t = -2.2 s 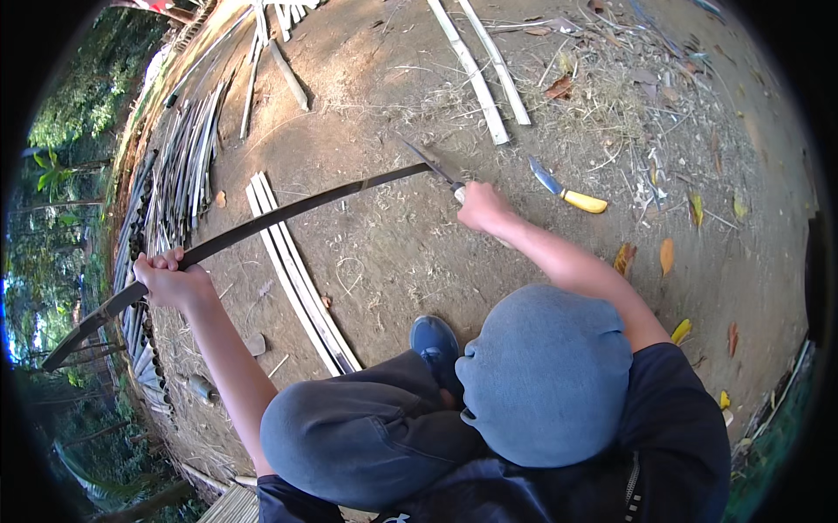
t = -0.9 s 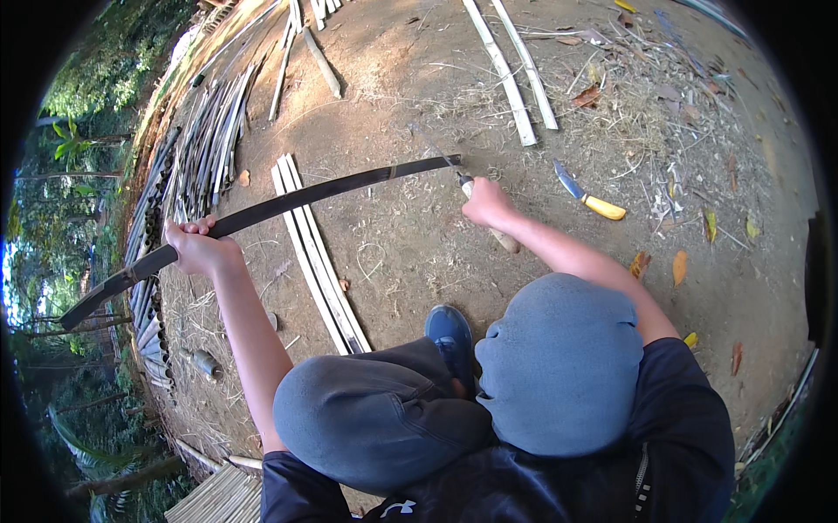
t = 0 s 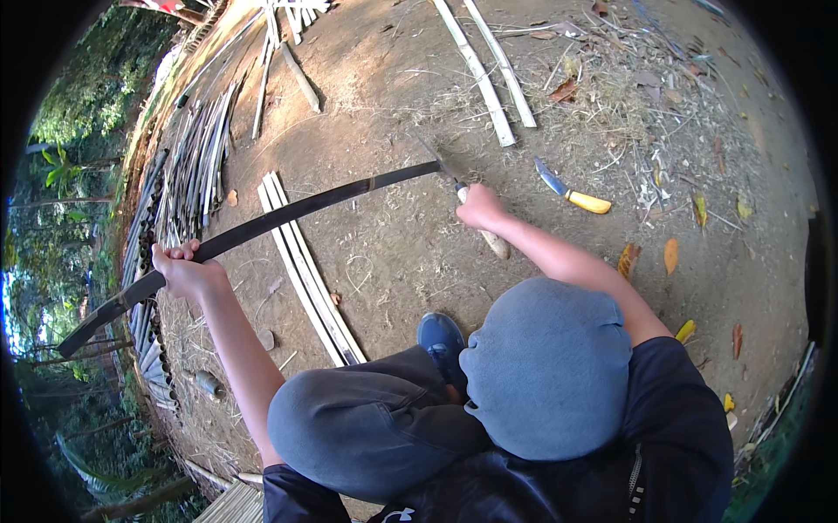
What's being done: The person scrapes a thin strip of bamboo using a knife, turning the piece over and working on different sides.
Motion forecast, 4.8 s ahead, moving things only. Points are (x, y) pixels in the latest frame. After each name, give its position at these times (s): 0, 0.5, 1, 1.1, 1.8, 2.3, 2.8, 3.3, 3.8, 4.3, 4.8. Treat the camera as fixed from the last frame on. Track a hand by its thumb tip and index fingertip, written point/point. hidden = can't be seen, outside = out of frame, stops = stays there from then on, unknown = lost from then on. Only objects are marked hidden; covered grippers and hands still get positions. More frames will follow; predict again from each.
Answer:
long bamboo strip with dark outer skin: (262, 224) (264, 229) (266, 228) (262, 230) (251, 238) (245, 238) (222, 237) (233, 238) (238, 241) (234, 237) (230, 245)
large knife with perforated blade and wooden handle: (457, 184) (439, 194) (462, 189) (457, 189) (427, 220) (461, 198) (469, 186) (433, 187) (418, 190) (402, 187) (406, 194)
left hand: (153, 247)/(168, 258) (155, 257)/(170, 266) (155, 254)/(171, 265) (155, 255)/(169, 266) (163, 256)/(175, 263) (160, 253)/(172, 257) (138, 262)/(161, 226) (142, 263)/(188, 236) (146, 272)/(190, 242) (149, 258)/(193, 236) (145, 263)/(191, 236)
right hand: (466, 211)/(470, 208) (457, 220)/(461, 212) (473, 214)/(476, 211) (469, 216)/(473, 208) (446, 242)/(445, 226) (474, 221)/(478, 210) (483, 210)/(486, 205) (451, 215)/(453, 200) (429, 223)/(428, 207) (422, 219)/(424, 206) (426, 224)/(421, 192)

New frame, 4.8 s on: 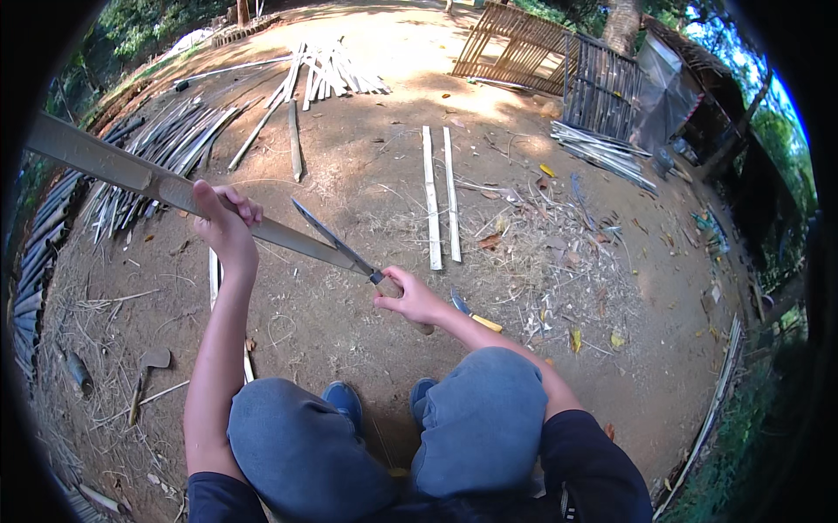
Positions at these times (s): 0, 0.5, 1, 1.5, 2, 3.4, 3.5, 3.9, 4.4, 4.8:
left hand: (196, 186)/(233, 202) (202, 181)/(243, 198) (196, 182)/(237, 198) (184, 188)/(222, 203) (175, 191)/(213, 206) (158, 198)/(203, 208) (161, 196)/(208, 205) (162, 194)/(212, 202) (156, 191)/(208, 202) (154, 192)/(209, 200)
right hand: (378, 299)/(380, 275) (379, 296)/(391, 287) (383, 292)/(388, 287) (375, 288)/(378, 279) (377, 295)/(377, 284) (388, 302)/(384, 288) (391, 299)/(389, 287) (390, 300)/(388, 290) (393, 303)/(392, 295) (392, 306)/(392, 297)

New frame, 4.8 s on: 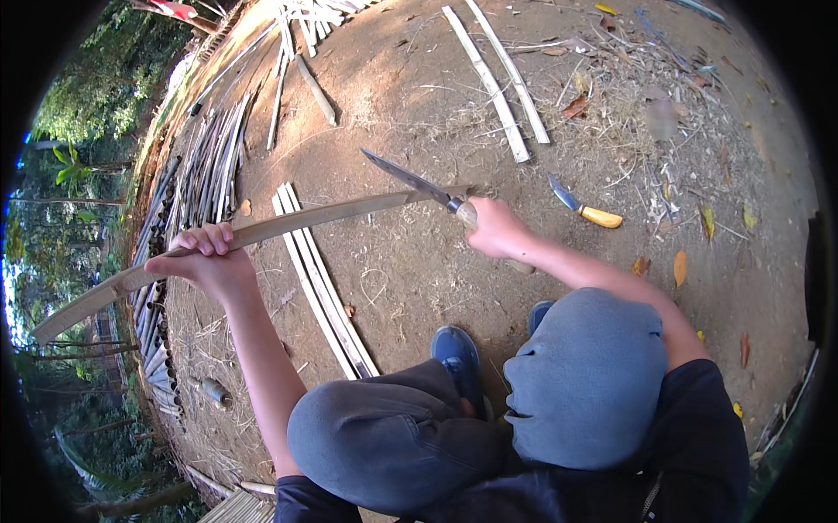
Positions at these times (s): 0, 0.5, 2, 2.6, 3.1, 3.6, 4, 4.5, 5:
large knife with perforated blade and wooden handle: (448, 200) (464, 197) (482, 205) (495, 219) (465, 225) (461, 233) (460, 213) (473, 211) (491, 218)
left hand: (146, 282)/(196, 248) (149, 275)/(197, 248) (150, 275)/(198, 253) (156, 272)/(196, 256) (163, 273)/(197, 264) (160, 272)/(196, 262) (162, 255)/(195, 261) (174, 246)/(193, 266) (172, 235)/(197, 256)
right hand: (477, 234)/(475, 221) (487, 227)/(483, 217) (508, 231)/(506, 217) (511, 249)/(514, 234) (488, 251)/(489, 232) (481, 256)/(479, 237) (481, 247)/(481, 229) (494, 238)/(494, 224) (509, 245)/(511, 232)

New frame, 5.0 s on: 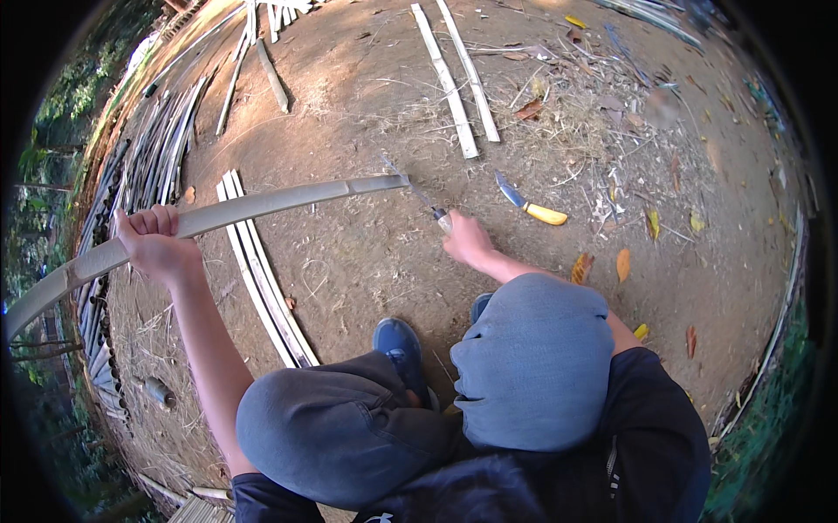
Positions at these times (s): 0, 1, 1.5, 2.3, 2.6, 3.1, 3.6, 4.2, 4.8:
large knife with perforated blade and wooden handle: (435, 209) (404, 199) (407, 207) (420, 198) (437, 194) (391, 204) (394, 207) (389, 188) (402, 192)
left hand: (117, 212)/(141, 236) (131, 194)/(142, 213) (123, 203)/(140, 222) (126, 210)/(140, 228) (128, 206)/(138, 224) (128, 209)/(139, 226) (125, 199)/(137, 216) (129, 207)/(137, 223) (129, 200)/(137, 209)
right hand: (452, 236)/(455, 223) (425, 233)/(426, 219) (424, 241)/(426, 228) (439, 226)/(440, 213) (456, 224)/(457, 211) (416, 233)/(414, 211) (414, 237)/(414, 217) (414, 222)/(414, 208) (425, 221)/(425, 203)

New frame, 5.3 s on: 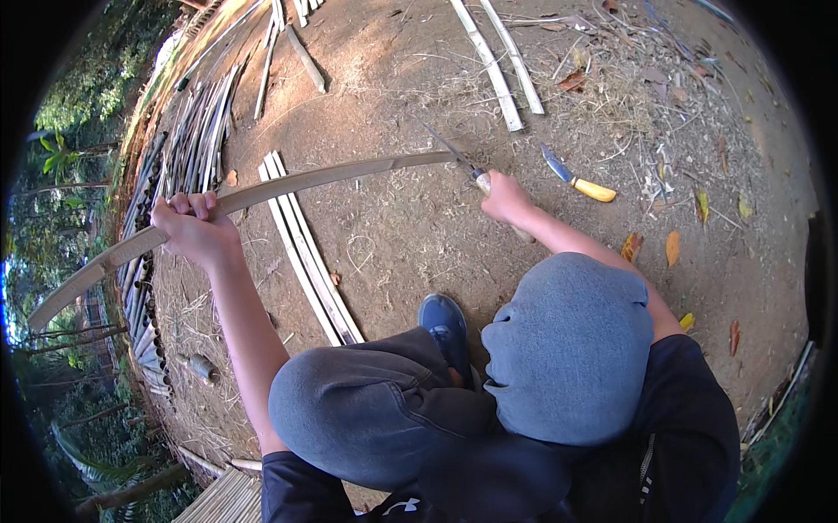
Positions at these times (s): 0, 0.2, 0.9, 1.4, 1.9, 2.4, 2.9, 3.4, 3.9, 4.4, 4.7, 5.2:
long bamboo strip with dark outer skin: (266, 191) (262, 196) (259, 196) (239, 196) (248, 197) (256, 196) (251, 194) (245, 197) (256, 189) (269, 183) (255, 182) (238, 199)
large knife with perforated blade and wooden handle: (473, 170) (453, 177) (410, 177) (426, 162) (409, 165) (420, 159) (448, 158) (445, 165) (450, 162) (478, 167) (434, 159) (374, 165)
left hand: (160, 200)/(172, 207) (159, 204)/(170, 214) (164, 202)/(173, 212) (160, 182)/(177, 190) (164, 178)/(181, 187) (167, 176)/(181, 184) (165, 174)/(184, 183) (167, 177)/(182, 189) (160, 186)/(171, 199) (156, 184)/(171, 199) (156, 174)/(169, 190) (167, 184)/(182, 193)
right hand: (489, 200)/(491, 186) (476, 209)/(477, 194) (442, 202)/(435, 179) (450, 198)/(451, 184) (435, 196)/(426, 171) (442, 190)/(438, 171) (471, 186)/(470, 171) (460, 195)/(464, 179) (471, 195)/(474, 174) (499, 191)/(498, 177) (457, 193)/(455, 179) (415, 202)/(412, 185)

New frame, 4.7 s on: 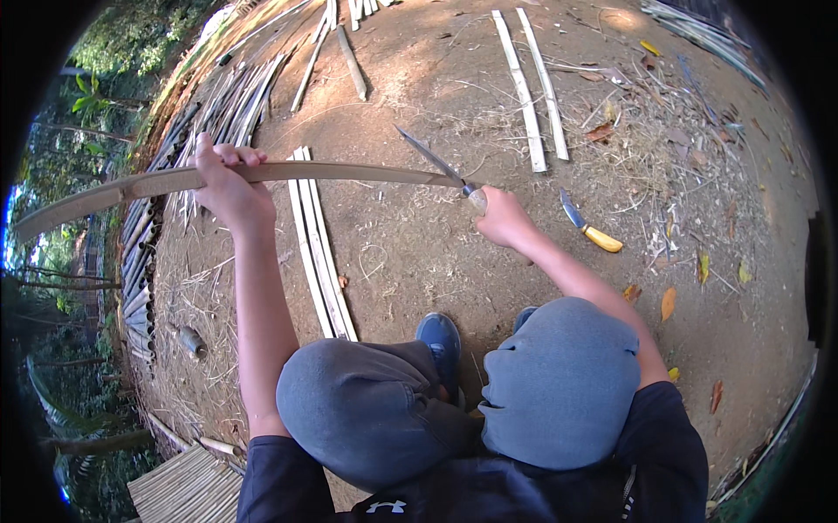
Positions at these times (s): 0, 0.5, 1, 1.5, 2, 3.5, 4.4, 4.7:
long bamboo strip with dark outer skin: (299, 170) (281, 182) (235, 195) (238, 202) (245, 208) (282, 207) (249, 198) (259, 187)
large knife with perforated blade and wooden handle: (463, 184) (412, 180) (371, 177) (399, 177) (407, 178) (439, 180) (400, 177) (387, 173)
left hand: (205, 138)/(214, 157) (214, 150)/(228, 163) (116, 182)/(142, 180) (123, 170)/(145, 172) (129, 166)/(150, 165) (137, 152)/(148, 148) (129, 179)/(145, 184) (131, 169)/(144, 177)
right hand: (479, 220)/(480, 207) (443, 221)/(443, 205) (424, 226)/(419, 206) (441, 227)/(442, 215) (438, 223)/(439, 208) (467, 220)/(468, 206) (433, 215)/(431, 204) (428, 212)/(424, 202)

